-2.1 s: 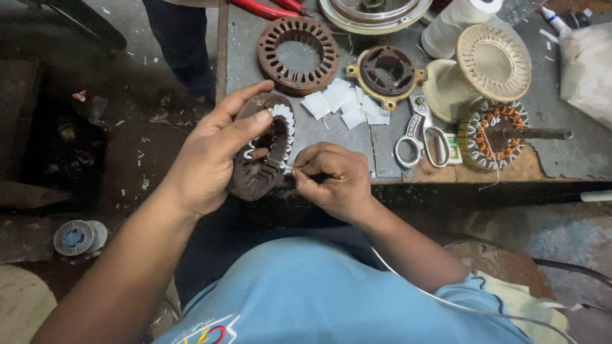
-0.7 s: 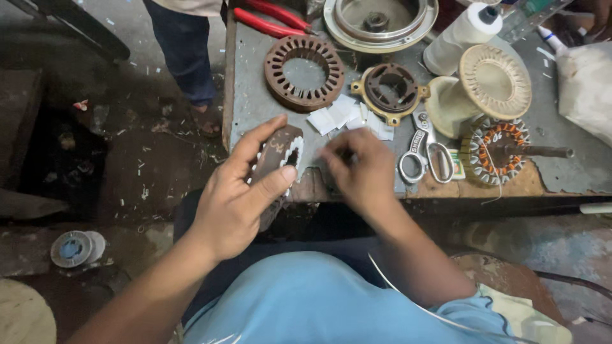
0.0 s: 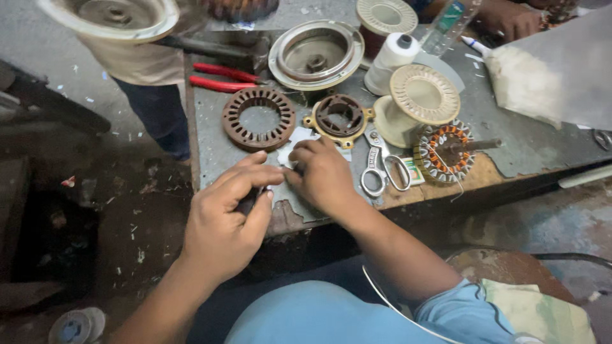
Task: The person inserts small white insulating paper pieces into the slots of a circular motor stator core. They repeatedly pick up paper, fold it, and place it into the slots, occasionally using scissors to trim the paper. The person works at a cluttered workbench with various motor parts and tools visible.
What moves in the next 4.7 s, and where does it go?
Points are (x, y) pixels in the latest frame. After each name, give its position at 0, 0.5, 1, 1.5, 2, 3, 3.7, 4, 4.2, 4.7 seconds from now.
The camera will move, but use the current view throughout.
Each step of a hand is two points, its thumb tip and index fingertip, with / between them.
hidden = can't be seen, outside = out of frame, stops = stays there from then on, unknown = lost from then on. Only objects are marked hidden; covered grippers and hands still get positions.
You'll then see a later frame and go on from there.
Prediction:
brown slotted stator core with white paper liners: (251, 199) (256, 206) (260, 192) (261, 196) (231, 211) (231, 214) (243, 208) (250, 200) stops
small white insulating paper piece: hidden (319, 166) (298, 198) (292, 196) (262, 234) (263, 228) hidden hidden hidden hidden
left hand: (266, 194)/(276, 177) (282, 203)/(283, 179) (291, 208)/(289, 185) (287, 200)/(282, 200) (215, 183)/(225, 159) (234, 198)/(233, 163) (254, 199)/(247, 164) (270, 198)/(257, 167) (270, 199)/(263, 171) (273, 201)/(272, 179)
right hand: (289, 168)/(293, 161) (325, 163)/(323, 144) (312, 208)/(310, 195) (295, 216)/(299, 207) (267, 239)/(284, 236) (266, 239)/(270, 222) (290, 157)/(298, 145) (295, 159)/(300, 151) (296, 159)/(299, 153) (304, 156)/(306, 149)

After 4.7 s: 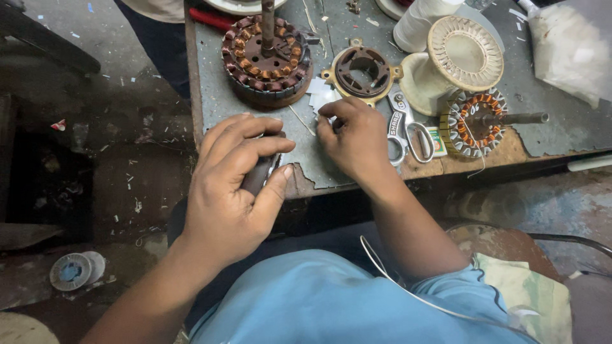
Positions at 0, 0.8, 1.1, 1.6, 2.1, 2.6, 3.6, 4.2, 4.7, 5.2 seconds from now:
brown slotted stator core with white paper liners: (262, 170) (269, 171) (272, 168) (271, 175) (239, 171) (229, 190) (239, 195) hidden hidden hidden
small white insulating paper piece: (330, 119) (317, 166) (311, 173) (302, 180) (273, 185) (262, 208) hidden hidden hidden hidden
left hand: (286, 173)/(287, 148) (300, 181)/(292, 155) (295, 179)/(294, 169) (302, 193)/(293, 185) (254, 137)/(246, 96) (218, 171)/(211, 128) (263, 200)/(235, 155) (286, 189)/(296, 168) (285, 202)/(295, 196) (279, 201)/(287, 192)
right hand: (319, 122)/(322, 114) (331, 166)/(326, 155) (319, 190)/(320, 165) (312, 189)/(317, 187) (284, 192)/(298, 194) (269, 207)/(287, 207) (311, 142)/(324, 122) (345, 141)/(353, 120) (351, 137)/(356, 118) (347, 133)/(352, 112)

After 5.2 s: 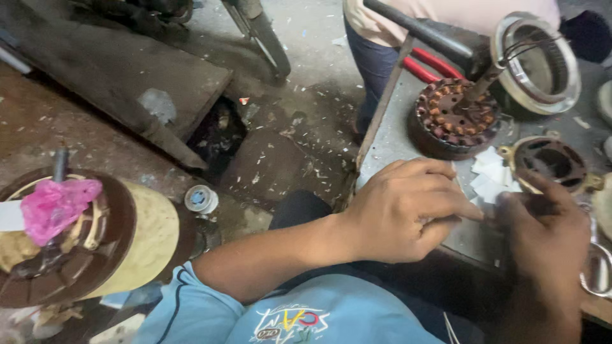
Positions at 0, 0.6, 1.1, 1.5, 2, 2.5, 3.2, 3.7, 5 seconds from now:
brown slotted stator core with white paper liners: hidden hidden hidden (452, 178) (415, 172) (414, 177) (445, 181) (462, 184) (457, 187)
small white insulating paper piece: (497, 194) (484, 208) (496, 204) (519, 189) (439, 206) (432, 203) hidden hidden hidden
small white insulating paper piece: hidden hidden hidden hidden (498, 184) (498, 184) (498, 185) (492, 211) (489, 211)
left hand: (451, 218)/(471, 213) (471, 239)/(494, 225) (487, 232)/(477, 216) (467, 203)/(459, 163) (408, 152)/(413, 134) (401, 172)/(406, 142) (440, 193)/(444, 159) (436, 194)/(455, 178) (451, 210)/(457, 207)
right hand: (508, 199)/(523, 182) (509, 258)/(493, 238) (460, 245)/(465, 234) (495, 207)/(500, 212) (426, 215)/(440, 225) (413, 213)/(424, 214) (490, 188)/(504, 183) (481, 221)/(498, 212) (499, 235)/(502, 232)

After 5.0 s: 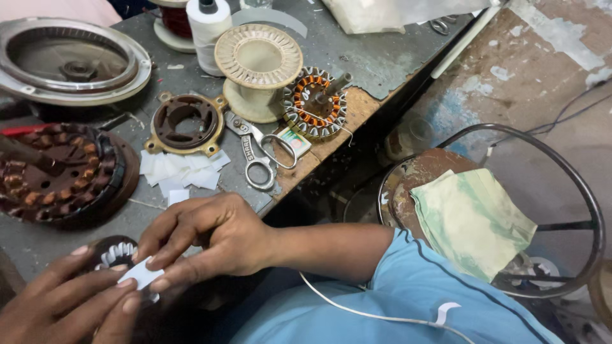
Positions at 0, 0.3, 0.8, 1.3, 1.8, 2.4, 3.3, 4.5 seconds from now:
brown slotted stator core with white paper liners: (120, 268) (98, 271) outside outside (66, 318) (70, 288) (42, 323) (56, 339)
small white insulating paper piece: (142, 274) (133, 257) (128, 318) (121, 322) hidden hidden hidden hidden
small white insulating paper piece: (178, 198) (178, 198) (178, 198) (178, 198) (175, 193) (178, 252) (156, 247) hidden
left hand: (149, 280)/(146, 276) (127, 276)/(114, 280) outside outside/(19, 287) (70, 305)/(49, 266) (143, 288)/(126, 275) outside outside/(13, 281)
right hand: (169, 281)/(172, 271) (169, 255)/(177, 243) (153, 307)/(172, 297) (151, 309)/(146, 296) (183, 222)/(178, 199) (175, 238)/(166, 232) (156, 257)/(171, 252) (162, 289)/(155, 281)

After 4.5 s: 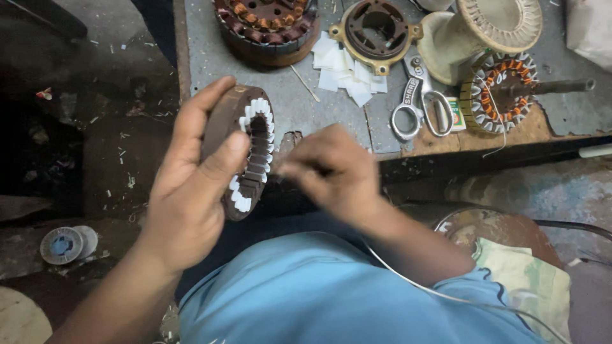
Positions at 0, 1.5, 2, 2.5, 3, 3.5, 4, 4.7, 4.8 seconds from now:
brown slotted stator core with white paper liners: (241, 151) hidden (267, 140) (255, 149) (240, 154) (238, 155) (245, 156) (253, 153) (251, 150)
small white insulating paper piece: (360, 94) (342, 141) (367, 81) (379, 24) (299, 147) (268, 186) stops
left hand: (235, 137)/(234, 81) (344, 167)/(338, 145) (305, 141)/(282, 73) (269, 134)/(266, 78) (244, 134)/(243, 77) (240, 150)/(228, 93) (249, 164)/(232, 104) (254, 151)/(243, 92) (257, 151)/(245, 91)
right hand: (288, 173)/(293, 163) (356, 158)/(361, 146) (371, 89)/(382, 100) (386, 25)/(392, 32) (310, 156)/(325, 157) (275, 191)/(293, 193) (275, 208)/(282, 184) (274, 185)/(285, 173) (267, 183)/(285, 173)

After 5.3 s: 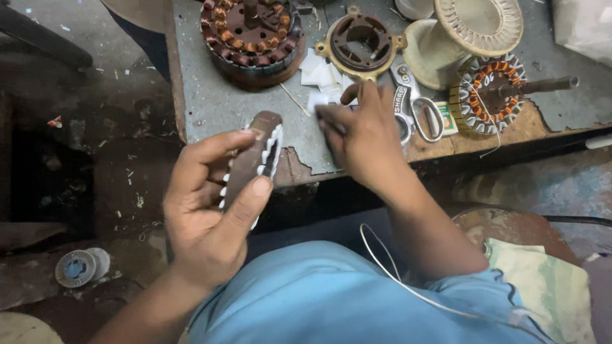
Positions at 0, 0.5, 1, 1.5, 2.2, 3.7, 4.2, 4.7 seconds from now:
brown slotted stator core with white paper liners: (252, 169) (284, 156) (277, 147) (284, 150) (230, 169) (252, 180) (259, 163) (262, 152)
small white insulating paper piece: (318, 101) (349, 154) (338, 182) (323, 169) (260, 188) hidden hidden hidden
small white insulating paper piece: hidden hidden hidden hidden hidden (332, 156) (318, 170) (304, 166)
left hand: (268, 179)/(249, 134) (307, 178)/(338, 158) (332, 195)/(329, 170) (320, 186)/(311, 147) (207, 146)/(227, 106) (275, 177)/(301, 132) (307, 186)/(306, 159) (296, 185)/(288, 169)
right hand: (324, 126)/(321, 108) (370, 158)/(366, 135) (352, 198)/(347, 174) (334, 177)/(341, 174) (271, 193)/(282, 191) (339, 166)/(337, 147) (335, 189)/(333, 166) (317, 178)/(328, 174)

